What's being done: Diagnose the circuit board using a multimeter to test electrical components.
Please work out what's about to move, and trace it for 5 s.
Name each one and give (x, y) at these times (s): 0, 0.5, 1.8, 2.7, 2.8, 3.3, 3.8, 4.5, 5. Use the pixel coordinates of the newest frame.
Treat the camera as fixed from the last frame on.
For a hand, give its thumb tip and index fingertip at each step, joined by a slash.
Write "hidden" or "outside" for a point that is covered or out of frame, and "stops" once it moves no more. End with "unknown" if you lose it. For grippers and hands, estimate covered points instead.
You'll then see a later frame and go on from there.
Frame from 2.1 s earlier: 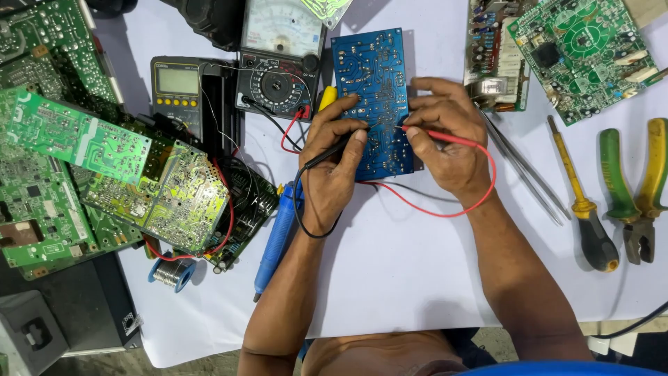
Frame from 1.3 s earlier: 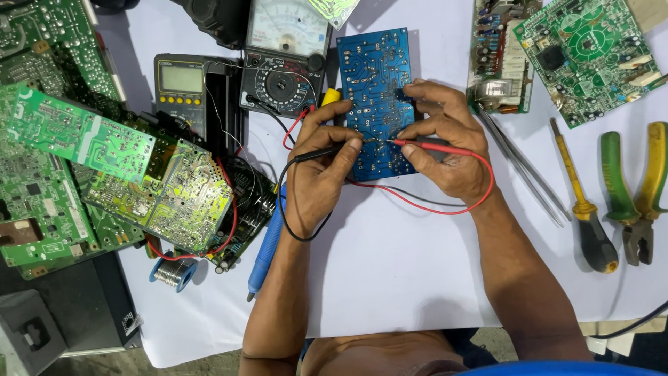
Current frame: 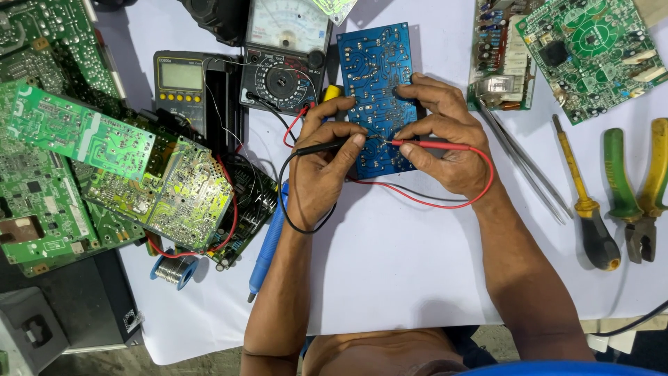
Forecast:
blue circuit board: (378, 100) (377, 99) (381, 95) (376, 92) (376, 92) (376, 91) (375, 87) (379, 79) (381, 77)
black multimeter probe: (326, 146) (331, 150) (334, 149) (343, 149) (344, 148) (342, 149) (328, 147) stops
left hand: (360, 136)/(365, 134) (365, 140)/(370, 134) (369, 147)/(373, 141) (378, 153)/(382, 145) (378, 152)/(382, 144) (378, 153)/(382, 145) (367, 146)/(373, 141) (361, 143)/(365, 138) (359, 143)/(365, 138)

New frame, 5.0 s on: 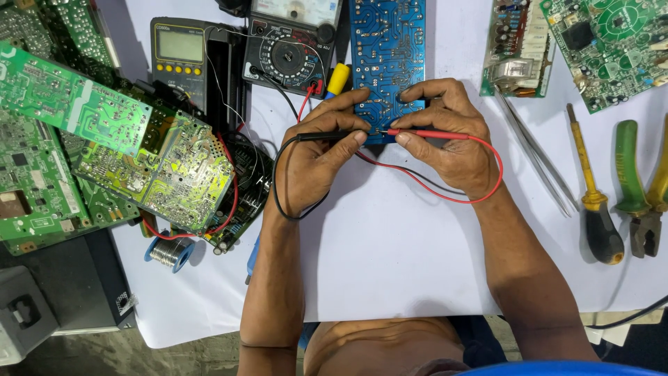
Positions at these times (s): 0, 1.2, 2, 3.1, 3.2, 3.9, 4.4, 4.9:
red multimeter probe: (428, 134) (427, 133) (427, 134) (441, 125) (442, 125) (435, 125) (441, 122) (442, 123)
black multimeter probe: (328, 136) (328, 134) (326, 135) (339, 138) (339, 137) (344, 138) (350, 138) (355, 140)
left hand: (363, 135)/(370, 130) (367, 134)/(371, 128) (365, 132)/(369, 128) (375, 123)/(377, 113) (376, 123)/(377, 111) (379, 123)/(378, 111) (381, 117)/(377, 104) (384, 118)/(383, 104)
right hand: (399, 136)/(395, 123) (398, 134)/(398, 121) (396, 133)/(395, 120) (412, 119)/(414, 109) (413, 118)/(414, 108) (412, 120)/(411, 104) (418, 114)/(420, 100) (420, 114)/(421, 100)

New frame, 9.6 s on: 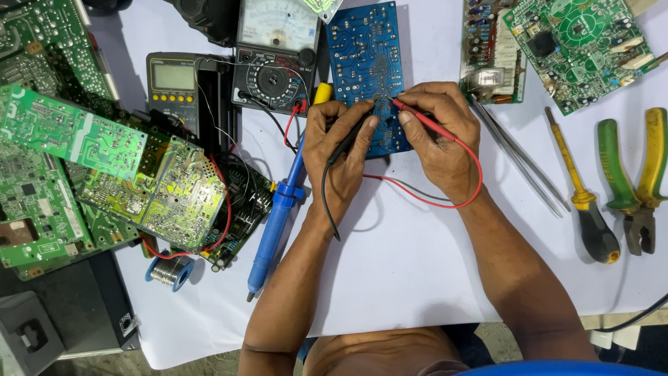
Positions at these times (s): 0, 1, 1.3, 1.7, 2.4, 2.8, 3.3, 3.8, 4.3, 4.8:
black multimeter probe: (348, 141) (342, 148) (333, 150) (333, 150) (331, 148) (334, 150) (346, 148) (352, 147) (351, 148) (343, 150)
left hand: (372, 116)/(369, 99) (368, 121)/(366, 106) (359, 121)/(359, 108) (358, 122)/(356, 113) (354, 121)/(352, 111) (358, 121)/(358, 110) (372, 125)/(368, 109) (377, 123)/(372, 105) (376, 125)/(372, 108) (370, 125)/(366, 106)

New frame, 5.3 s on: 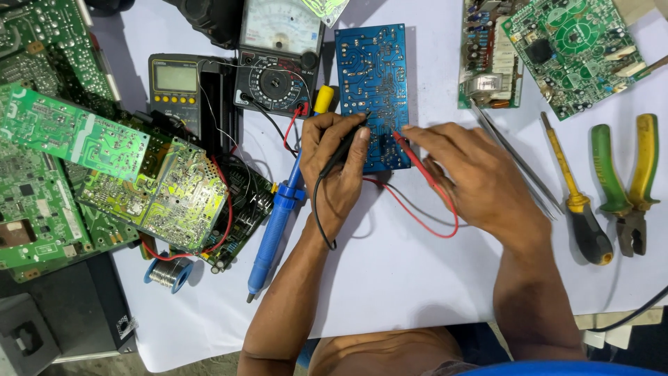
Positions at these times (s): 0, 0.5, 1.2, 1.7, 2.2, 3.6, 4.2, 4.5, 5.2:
red multimeter probe: (412, 156) (438, 132) stops
black multimeter probe: (339, 154) (335, 170) (380, 224) stops
long metal tweezers: (517, 161) (508, 156) (529, 200) (484, 168) (485, 167) (484, 169) (451, 191) (438, 190) (436, 196)
left hand: (363, 132)/(358, 114) (342, 132)/(346, 113) (410, 182)/(404, 151) (383, 138)/(353, 105) (381, 142)/(349, 104) stops
right hand: (424, 159)/(404, 129) (503, 154)/(513, 141) (449, 196)/(447, 174) (419, 127)/(428, 125) (422, 133)/(424, 127) (422, 133)/(424, 124) (405, 146)/(405, 139) (402, 144)/(403, 138) (397, 149)/(396, 144)

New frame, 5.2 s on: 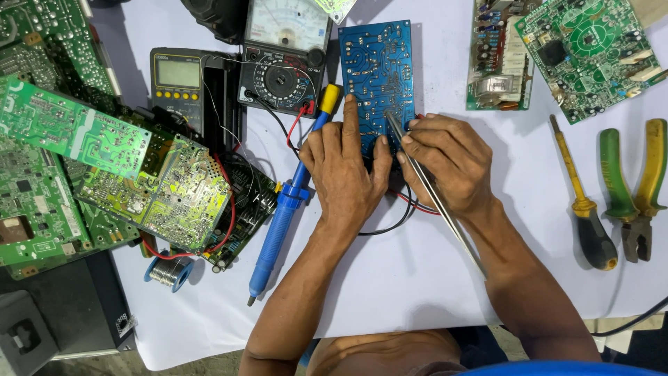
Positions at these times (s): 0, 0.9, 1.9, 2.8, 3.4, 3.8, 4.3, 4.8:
blue circuit board: (378, 96) (377, 98) (382, 120) stops
long metal tweezers: (437, 195) (451, 191) (466, 194) (461, 184) (471, 185) (468, 193) (464, 188) (466, 193)
left hand: (383, 138)/(350, 98) (358, 131)/(335, 111) (353, 134)/(364, 139) stops
right hand: (399, 147)/(398, 141) (403, 147)/(404, 138) (414, 145)/(419, 141) (417, 138)/(417, 130) (422, 138)/(424, 132) (422, 141)/(424, 138) (422, 137)/(424, 133) (424, 139)/(427, 139)

